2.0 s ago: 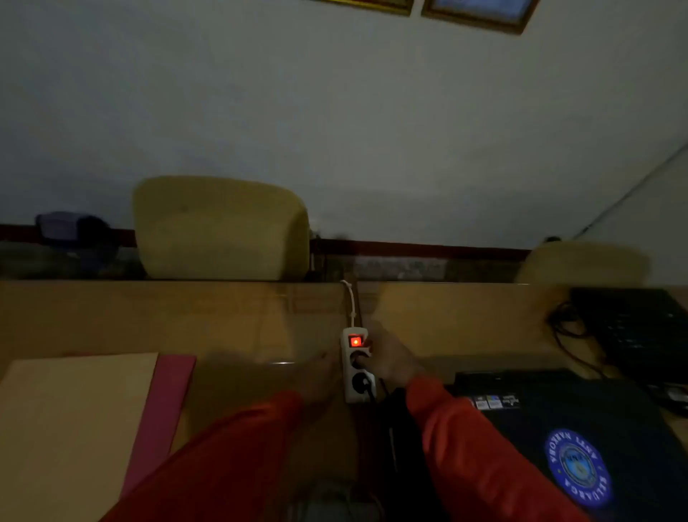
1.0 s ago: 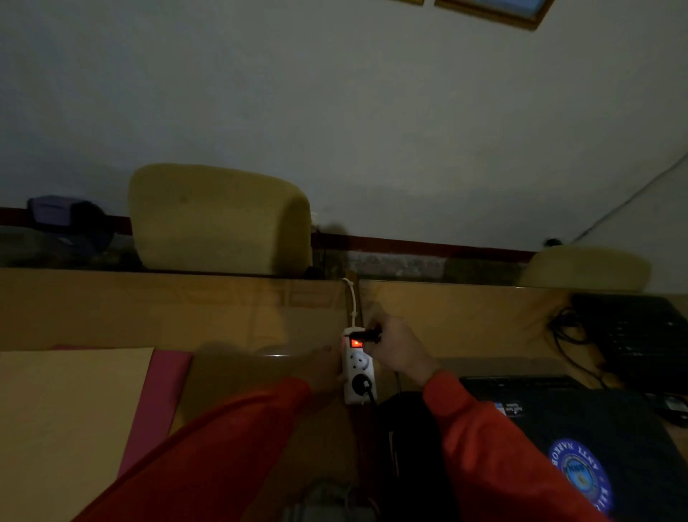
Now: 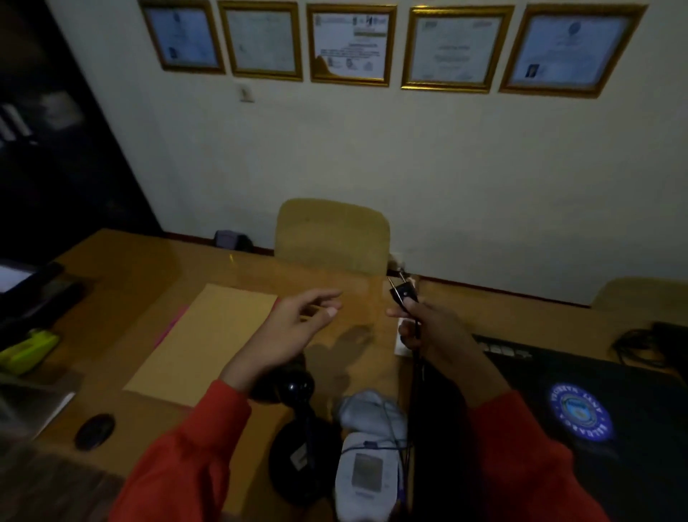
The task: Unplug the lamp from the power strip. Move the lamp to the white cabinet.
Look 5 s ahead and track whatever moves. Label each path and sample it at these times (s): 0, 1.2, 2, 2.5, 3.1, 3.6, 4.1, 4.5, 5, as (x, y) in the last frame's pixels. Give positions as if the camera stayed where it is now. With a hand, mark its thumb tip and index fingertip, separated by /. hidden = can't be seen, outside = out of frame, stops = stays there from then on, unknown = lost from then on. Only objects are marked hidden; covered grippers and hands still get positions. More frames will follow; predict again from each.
black gooseneck desk lamp: (301, 424) (301, 406) (212, 401) outside outside outside hidden hidden hidden
black two-pin lamp plug with cord: (403, 294) (396, 374) (319, 335) (51, 420) outside hidden hidden hidden hidden
left hand: (336, 308)/(344, 289) (301, 407)/(334, 435) (163, 366)/(191, 409) outside unknown
right hand: (401, 299)/(394, 301) (393, 383)/(382, 381) (320, 342)/(306, 337) (57, 432)/(27, 433) outside unknown

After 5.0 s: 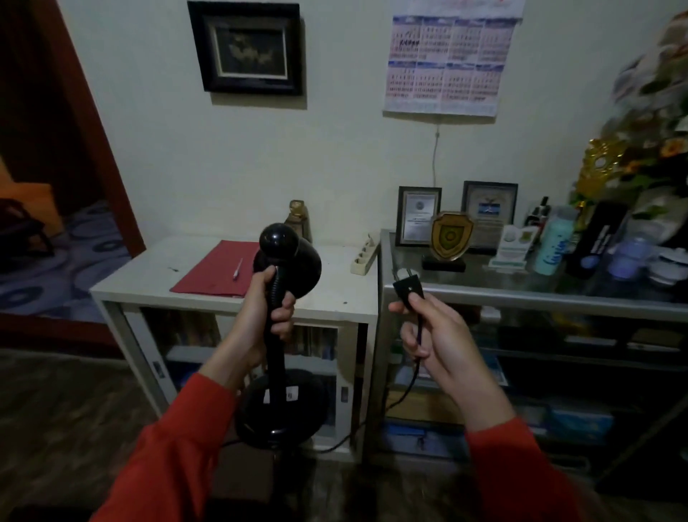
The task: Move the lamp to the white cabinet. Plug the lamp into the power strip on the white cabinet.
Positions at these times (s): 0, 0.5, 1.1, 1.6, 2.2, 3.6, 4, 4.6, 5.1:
black gooseneck desk lamp: (276, 336) (290, 264) (304, 237) (312, 239) stops
black two-pin lamp plug with cord: (407, 288) (373, 214) (366, 193) (371, 206) (371, 213) (363, 256) (359, 260) stops
left hand: (277, 268)/(286, 304) (290, 216)/(297, 235) (302, 201)/(308, 214) (313, 210)/(320, 222) (313, 228)/(325, 233) (350, 276)/(349, 276) (349, 277)/(349, 276) (349, 279)/(349, 276) (314, 275)/(317, 279)
right hand: (407, 298)/(394, 296) (372, 218)/(366, 218) (365, 196)/(360, 195) (370, 207)/(366, 206) (370, 214)/(365, 213) (358, 253)/(364, 251) (354, 257)/(360, 253) (355, 257)/(361, 254) (323, 268)/(329, 259)

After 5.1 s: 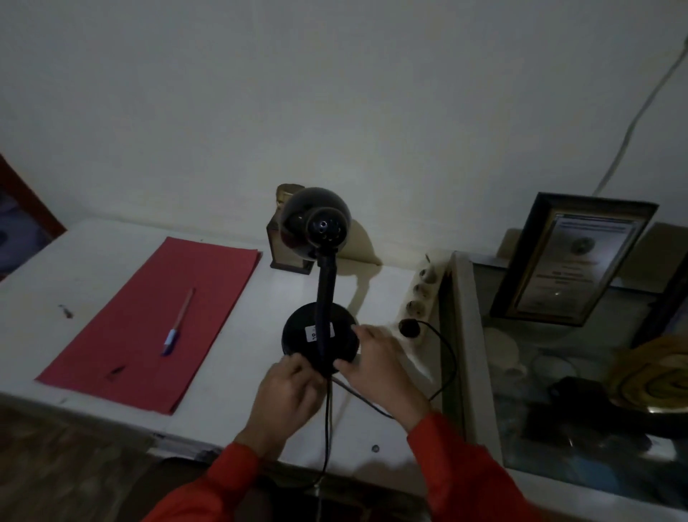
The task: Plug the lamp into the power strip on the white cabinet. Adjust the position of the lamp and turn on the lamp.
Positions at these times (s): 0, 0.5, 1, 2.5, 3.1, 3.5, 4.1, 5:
black gooseneck desk lamp: (325, 285) (327, 281) (319, 270) (339, 235) stops
left hand: (314, 383)/(320, 384) (297, 345)/(295, 318) (295, 347)/(294, 326) (340, 303)/(323, 282) (332, 309)/(321, 279) (307, 327)/(302, 300) (302, 329)/(296, 303) (299, 330)/(299, 306)
right hand: (335, 360)/(349, 326) (316, 365)/(346, 311) (345, 338)/(348, 309) (351, 301)/(370, 272) (348, 297)/(365, 271) (329, 301)/(332, 270) (334, 307)/(330, 274) (340, 292)/(330, 273)

